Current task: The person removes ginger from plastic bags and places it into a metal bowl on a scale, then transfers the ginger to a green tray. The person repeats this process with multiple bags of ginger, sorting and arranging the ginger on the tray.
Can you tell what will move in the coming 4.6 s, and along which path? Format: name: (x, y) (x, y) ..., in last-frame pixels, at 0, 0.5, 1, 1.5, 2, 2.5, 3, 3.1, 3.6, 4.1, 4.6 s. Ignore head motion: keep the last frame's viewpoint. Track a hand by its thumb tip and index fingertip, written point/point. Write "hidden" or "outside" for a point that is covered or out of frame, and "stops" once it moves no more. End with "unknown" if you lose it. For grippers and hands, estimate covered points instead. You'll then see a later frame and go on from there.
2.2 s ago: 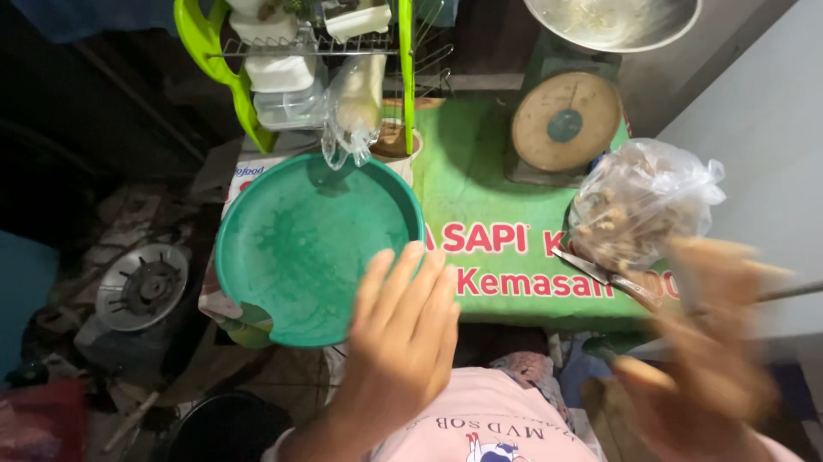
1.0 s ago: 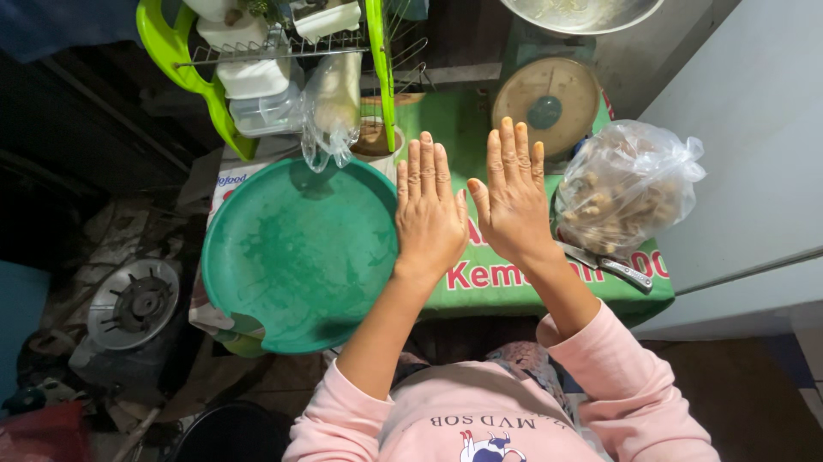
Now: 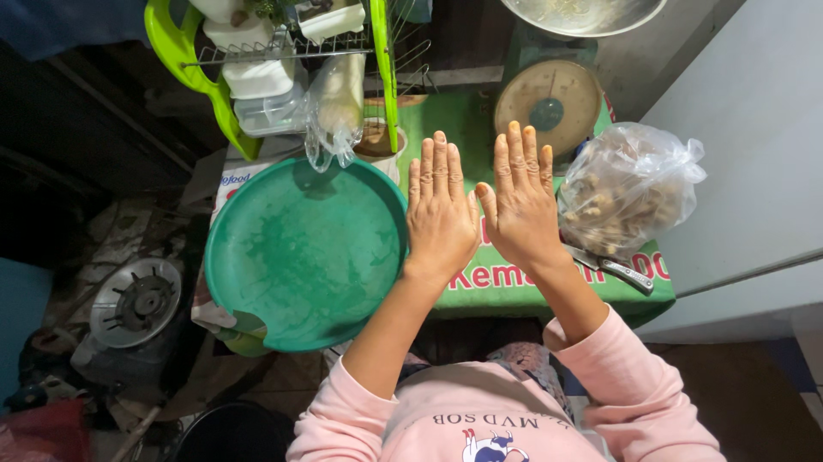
round green tray: (309, 254) (309, 254) (301, 254) (352, 263) (448, 251) (470, 235) (502, 219) stops
small kitchen knife: (606, 266) (606, 266) (606, 266) (595, 262) (615, 269) (554, 238) (524, 214) (527, 211) (556, 214) stops
large plastic bag of ginger: (628, 191) (628, 191) (628, 191) (628, 191) (628, 191) (628, 191) (628, 191) (628, 191) (646, 190) (626, 197) (633, 211)
left hand: (476, 192)/(449, 143) (478, 192)/(450, 142) (402, 293)/(386, 270) (437, 320)/(438, 303) (515, 334)/(518, 319) (557, 302)/(549, 292) (503, 263)/(492, 251) (499, 243)/(490, 222) (605, 201)/(607, 184) (660, 224)/(668, 206) (607, 196)/(614, 193)
right hand: (480, 186)/(502, 135) (479, 188)/(499, 139) (597, 246)/(603, 237) (606, 272)/(612, 253) (614, 285)/(620, 270) (542, 243)/(544, 229) (510, 221)/(512, 218) (512, 225)/(514, 218) (684, 160)/(723, 143) (688, 196)/(673, 191) (700, 187)/(704, 190)

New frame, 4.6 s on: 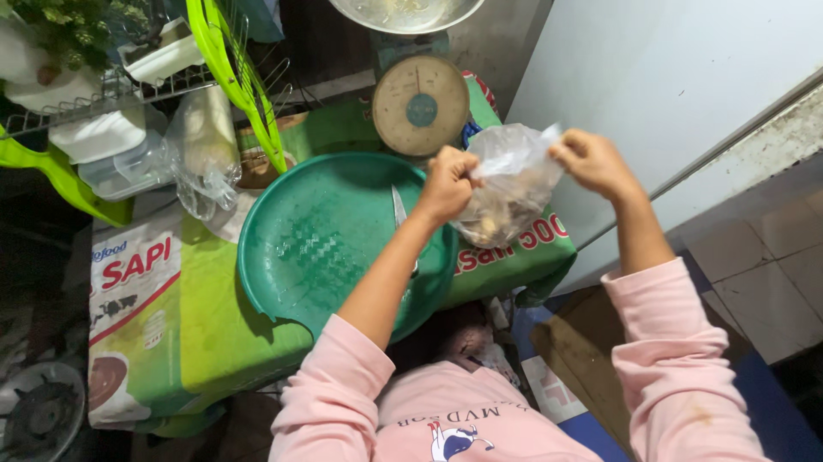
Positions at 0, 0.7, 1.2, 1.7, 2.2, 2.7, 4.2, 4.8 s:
large plastic bag of ginger: (507, 187) (527, 199) (543, 202) (536, 206) (531, 198) (502, 198) (485, 211) (485, 211)
left hand: (474, 182)/(479, 178) (497, 213)/(493, 219) (477, 235)/(497, 224) (474, 227)/(493, 217) (477, 195)/(485, 188) (427, 198)/(438, 189) (317, 291)/(313, 269) (324, 272)/(298, 255)
right hand: (551, 152)/(557, 153) (530, 181)/(512, 162) (549, 197)/(561, 170) (565, 164)/(567, 162) (594, 128)/(598, 114) (558, 113)/(542, 101) (311, 288)/(292, 261) (353, 282)/(344, 277)

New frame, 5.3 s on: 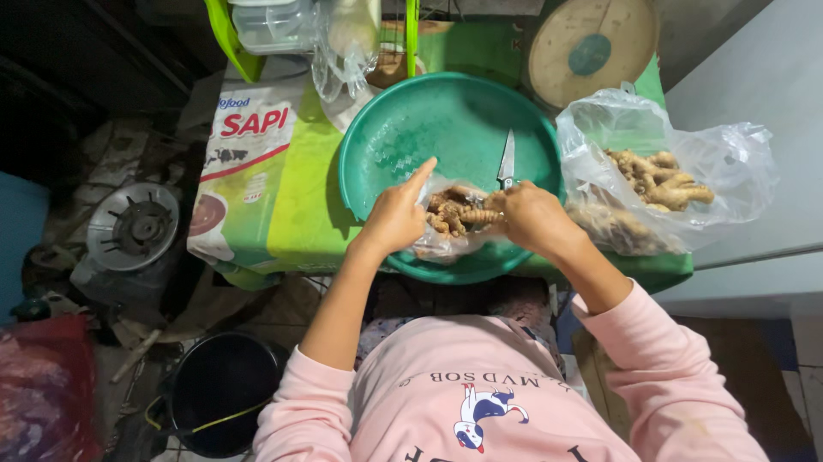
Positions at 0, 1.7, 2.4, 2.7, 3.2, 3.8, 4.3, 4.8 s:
large plastic bag of ginger: (653, 177) (691, 173) (457, 135) (279, 105) (240, 140) (243, 168) (254, 149) (254, 149)
small plastic bag of ginger: (453, 221) (437, 225) (437, 225) (437, 225) (437, 225) (437, 225) (437, 225) (450, 214)
left hand: (418, 207)/(433, 159) (714, 77)/(717, 87) unknown
right hand: (489, 230)/(491, 205) outside unknown

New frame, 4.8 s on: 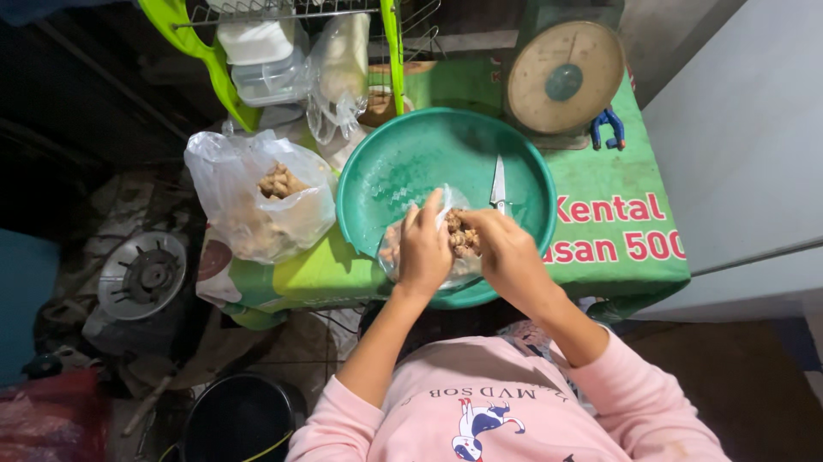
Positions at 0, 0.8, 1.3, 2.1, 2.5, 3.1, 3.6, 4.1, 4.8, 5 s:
bunch of knobbly ginger roots: hidden hidden hidden hidden (487, 188) (459, 168) (490, 128) outside outside outside
handful of small ginger pieces: hidden hidden hidden hidden hidden (445, 196) (456, 213) (458, 243) stops
left hand: (443, 226)/(438, 190) (433, 236)/(442, 191) (440, 230)/(453, 186) (419, 220)/(434, 194) (413, 219)/(426, 197) (428, 178)/(437, 166) (463, 199)/(456, 183) (469, 236)/(463, 218) (463, 238)/(458, 219) (464, 241)/(458, 221)
right hand: (481, 237)/(469, 215) (438, 246)/(432, 215) (444, 241)/(437, 209) (457, 248)/(443, 235) (476, 206)/(485, 166) (455, 182)/(473, 150) (502, 114)/(488, 97) outside outside outside

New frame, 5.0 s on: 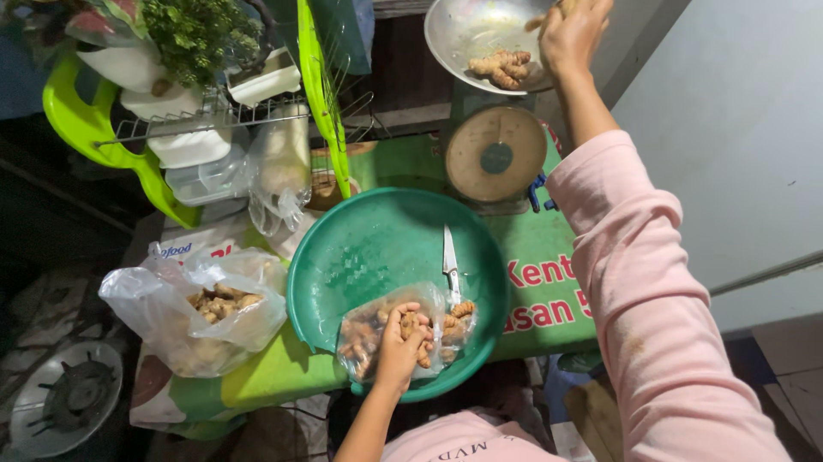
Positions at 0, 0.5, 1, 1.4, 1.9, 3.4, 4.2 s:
handful of small ginger pieces: (415, 331) (412, 337) (410, 332) (411, 305) (430, 308) hidden hidden
small ginger piece: hidden hidden hidden hidden hidden (523, 37) (542, 36)
left hand: (426, 328)/(419, 308) (423, 332)/(418, 312) (421, 325)/(414, 304) (388, 281)/(402, 276) (415, 288)/(430, 275) (441, 360)/(429, 314) (441, 360)/(425, 314)
right hand: (561, 7)/outside (554, 32)/(579, 18) (548, 51)/(558, 58) (466, 189)/(464, 176) (443, 321)/(423, 291) (536, 60)/(517, 41) (553, 49)/(547, 35)

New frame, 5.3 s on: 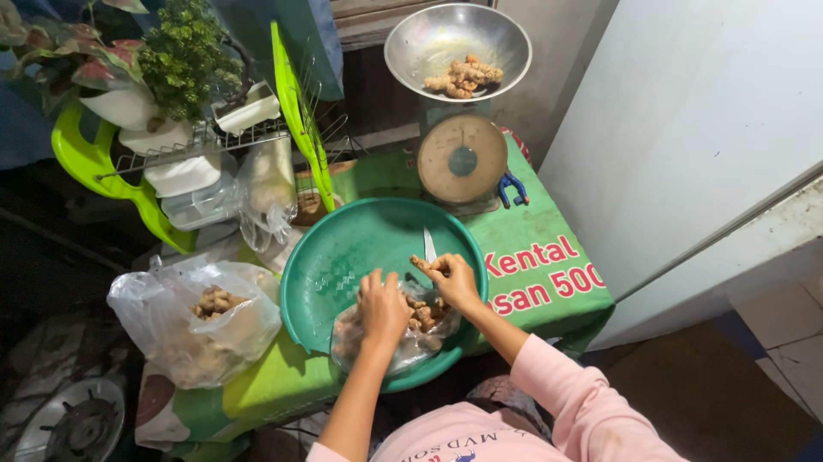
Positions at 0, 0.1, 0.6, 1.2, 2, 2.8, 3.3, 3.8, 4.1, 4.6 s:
small plastic bag of ginger: (396, 331) (395, 330) (394, 329) (398, 327) (395, 277) (542, 236) (538, 240) (529, 247) (523, 243) (503, 249)
small ginger piece: (423, 264) (422, 266) (417, 293) hidden hidden hidden hidden hidden hidden hidden
left hand: (397, 293)/(394, 275) (401, 292)/(400, 276) (381, 273)/(382, 275) (382, 283)/(378, 281) (337, 247)/(335, 244) (548, 238)/(536, 199) (530, 245)/(520, 206) (516, 248)/(501, 210) (497, 239)/(485, 205) (420, 278)/(413, 252)
right hand: (428, 272)/(435, 271) (426, 273)/(433, 271) (429, 288)/(429, 286) (442, 305)/(445, 280) (452, 201)/(442, 190) (575, 159)/(565, 148) (554, 179)/(546, 172) (524, 215)/(516, 209) (510, 172)/(507, 166) (477, 71)/(471, 75)

